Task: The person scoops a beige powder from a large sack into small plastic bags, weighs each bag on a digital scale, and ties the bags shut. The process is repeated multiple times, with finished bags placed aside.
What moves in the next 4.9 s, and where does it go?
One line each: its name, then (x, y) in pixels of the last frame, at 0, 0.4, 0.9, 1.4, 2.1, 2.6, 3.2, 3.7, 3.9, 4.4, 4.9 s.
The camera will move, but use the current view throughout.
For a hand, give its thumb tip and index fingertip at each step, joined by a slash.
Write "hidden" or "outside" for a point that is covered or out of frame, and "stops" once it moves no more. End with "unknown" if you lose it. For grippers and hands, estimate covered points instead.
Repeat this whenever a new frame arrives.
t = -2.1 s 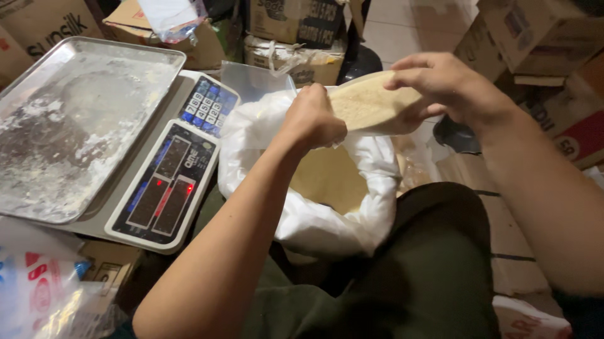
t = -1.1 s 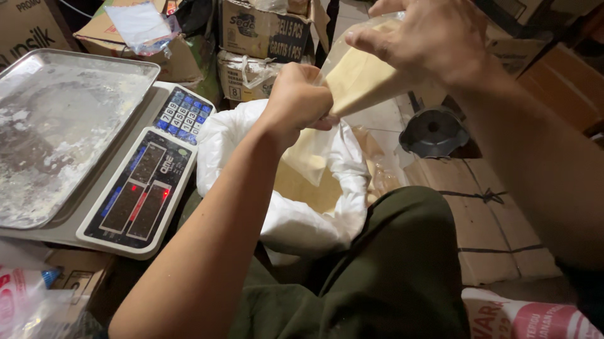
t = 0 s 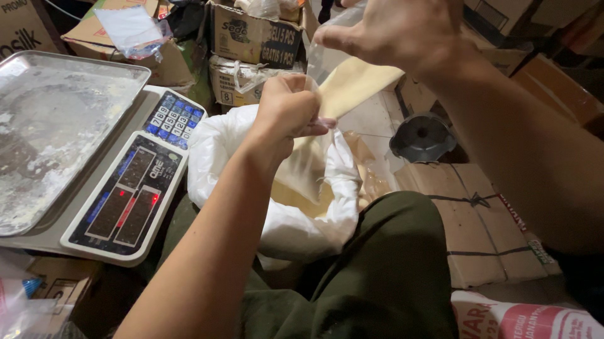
clear plastic scoop: (351, 64) (332, 72) (336, 67) (297, 135) hidden hidden hidden hidden hidden hidden hidden
small clear plastic bag for powder: (304, 160) (300, 164) (284, 170) (257, 163) (252, 149) (223, 100) (77, 58) (25, 112) (32, 117) (20, 135) (19, 144)
left hand: (314, 107)/(325, 98) (305, 116)/(314, 93) (281, 120)/(276, 87) (226, 119)/(224, 85) (219, 95)/(219, 52) (178, 101)/(148, 40) outside outside outside (27, 168)/outside (41, 185)/(23, 167)
right hand: (323, 34)/(352, 21) (296, 51)/(341, 35) (321, 28)/(354, 12) (293, 146)/(300, 91) (270, 153)/(248, 212) (224, 106)/(224, 110) (66, 62)/(53, 87) (23, 109)/outside (38, 99)/outside (66, 116)/(57, 147) (229, 140)/(229, 145)

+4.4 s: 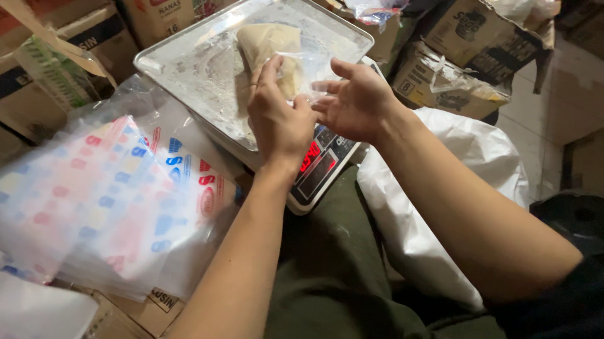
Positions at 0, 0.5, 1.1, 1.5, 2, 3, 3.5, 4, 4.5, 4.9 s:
small clear plastic bag for powder: (274, 58) (273, 67) (281, 73) stops
blue plastic spoon: hidden hidden hidden hidden hidden hidden hidden (423, 233) (440, 219) (447, 219)
left hand: (295, 97)/(276, 62) (303, 117)/(298, 97) (422, 175)/(429, 151) (480, 284)/(460, 243) (436, 287)/(438, 251) (451, 294)/(444, 286) (450, 300)/(442, 287) (457, 300)/(441, 284) (474, 301)/(470, 282) (481, 280)/(483, 264)
right hand: (333, 62)/(303, 84) (433, 142)/(423, 145) (436, 221)/(438, 218) (420, 242)/(419, 242) (416, 237)/(414, 242) (440, 230)/(443, 233) (430, 250)/(430, 244) (437, 244)/(436, 240) (465, 236)/(460, 235) (471, 238)/(467, 239)

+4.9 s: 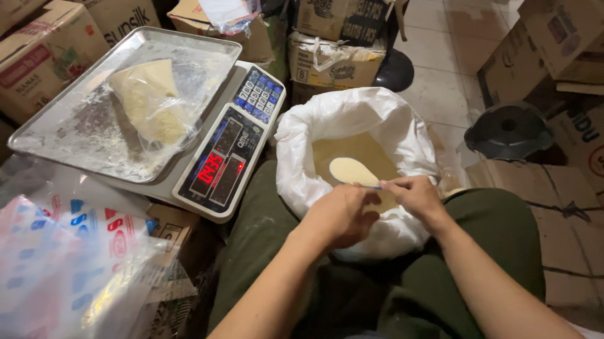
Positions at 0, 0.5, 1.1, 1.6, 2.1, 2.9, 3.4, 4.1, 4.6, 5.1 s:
blue plastic spoon: (361, 176) (351, 139) (215, 132) (169, 125) (155, 113) (178, 117) (200, 121) (241, 115) (348, 143) (359, 198)
left hand: (374, 218)/(376, 204) (257, 147)/(254, 135) (138, 155)/(106, 140) (132, 143)/(130, 140) (124, 139)/(128, 139) (140, 144)/(135, 144) (144, 152)/(133, 143) (141, 158)/(124, 136) (308, 161)/(309, 138) (341, 191)/(349, 179)
right hand: (383, 185)/(384, 187) (383, 142)/(384, 149) (248, 122)/(257, 125) (179, 99)/(192, 91) (149, 84)/(164, 66) (186, 84)/(194, 69) (231, 96)/(243, 102) (275, 85)/(284, 84) (381, 123)/(386, 127) (375, 196)/(378, 190)

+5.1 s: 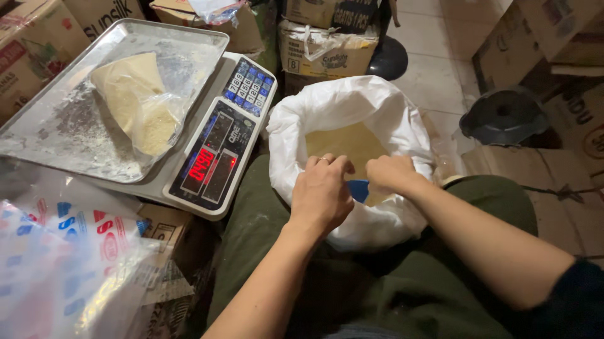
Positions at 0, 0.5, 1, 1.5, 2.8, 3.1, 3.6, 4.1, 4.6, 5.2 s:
blue plastic spoon: (359, 189) (353, 196) (363, 168) (328, 120) (125, 141) (163, 126) (349, 143) (368, 194) (362, 194) (351, 193)
left hand: (342, 184)/(349, 172) (328, 179)/(341, 164) (308, 167)/(321, 151) (230, 156)/(221, 132) (146, 181)/(137, 159) (148, 182)/(140, 160) (174, 176)/(167, 156) (265, 173)/(263, 158) (274, 173)/(273, 160) (273, 174)/(273, 162)
right hand: (375, 188)/(378, 181) (364, 195)/(365, 192) (397, 170)/(394, 174) (380, 109)/(377, 113) (202, 92)/(211, 84) (241, 84)/(248, 84) (387, 119)/(393, 122) (386, 182)/(389, 180) (381, 184)/(382, 180) (372, 196)/(376, 193)

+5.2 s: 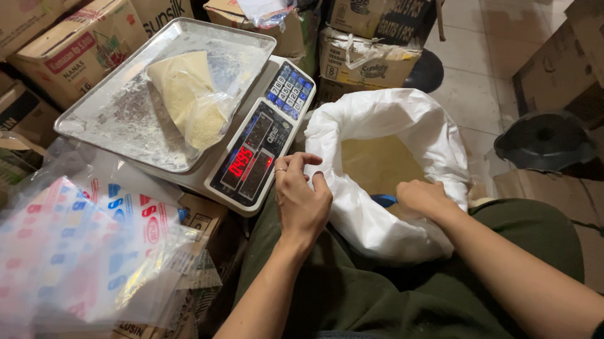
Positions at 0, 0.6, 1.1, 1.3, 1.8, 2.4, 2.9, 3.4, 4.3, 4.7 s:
small clear plastic bag for powder: (189, 99) (189, 99) (189, 99) (189, 99) (189, 99) (189, 99) (189, 99) (189, 99) (182, 89) (192, 65)
blue plastic spoon: (384, 201) (383, 199) (388, 152) (370, 132) (218, 127) (346, 117) (400, 205) (422, 225) stops
left hand: (315, 174)/(315, 162) (310, 174)/(311, 162) (303, 174)/(303, 160) (289, 180)/(289, 161) (253, 181)/(235, 169) (265, 177)/(252, 165) (316, 187)/(311, 176) (262, 167)/(256, 156) (184, 114)/(189, 127) (149, 14)/(167, 41)
right hand: (403, 206)/(408, 204) (399, 196)/(401, 194) (431, 160)/(428, 167) (418, 127)/(413, 132) (275, 93)/(283, 88) (402, 102)/(406, 96) (421, 211)/(425, 205) (332, 145)/(329, 139) (210, 89)/(221, 113) outside/(203, 20)

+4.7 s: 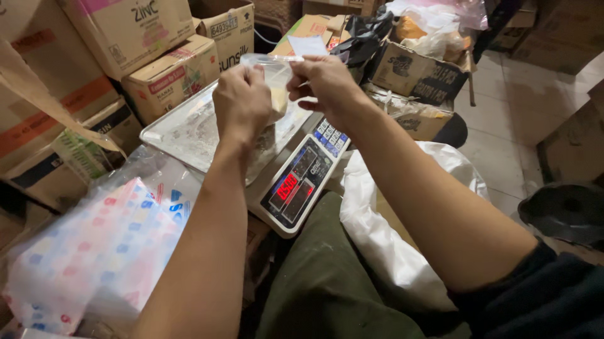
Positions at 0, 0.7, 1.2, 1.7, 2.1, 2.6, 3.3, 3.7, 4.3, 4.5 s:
small clear plastic bag for powder: (267, 104) (373, 163) (369, 185) (373, 196) (366, 203) (350, 199) (355, 196) (354, 200) (359, 225) (360, 220)
left hand: (257, 67)/(261, 85) (356, 75)/(345, 107) (367, 115)/(356, 132) (397, 133)/(390, 126) (384, 173)/(372, 174) (357, 128)/(351, 152) (370, 159)/(356, 171) (371, 176)/(357, 178) (388, 181)/(387, 197) (380, 170)/(381, 190)
right hand: (292, 60)/(294, 75) (432, 89)/(441, 109) (409, 176)/(405, 132) (389, 152)/(372, 147) (379, 143)/(358, 148) (366, 110)/(353, 133) (371, 158)/(362, 174) (371, 175)/(364, 194) (415, 116)/(418, 119) (442, 112)/(450, 82)

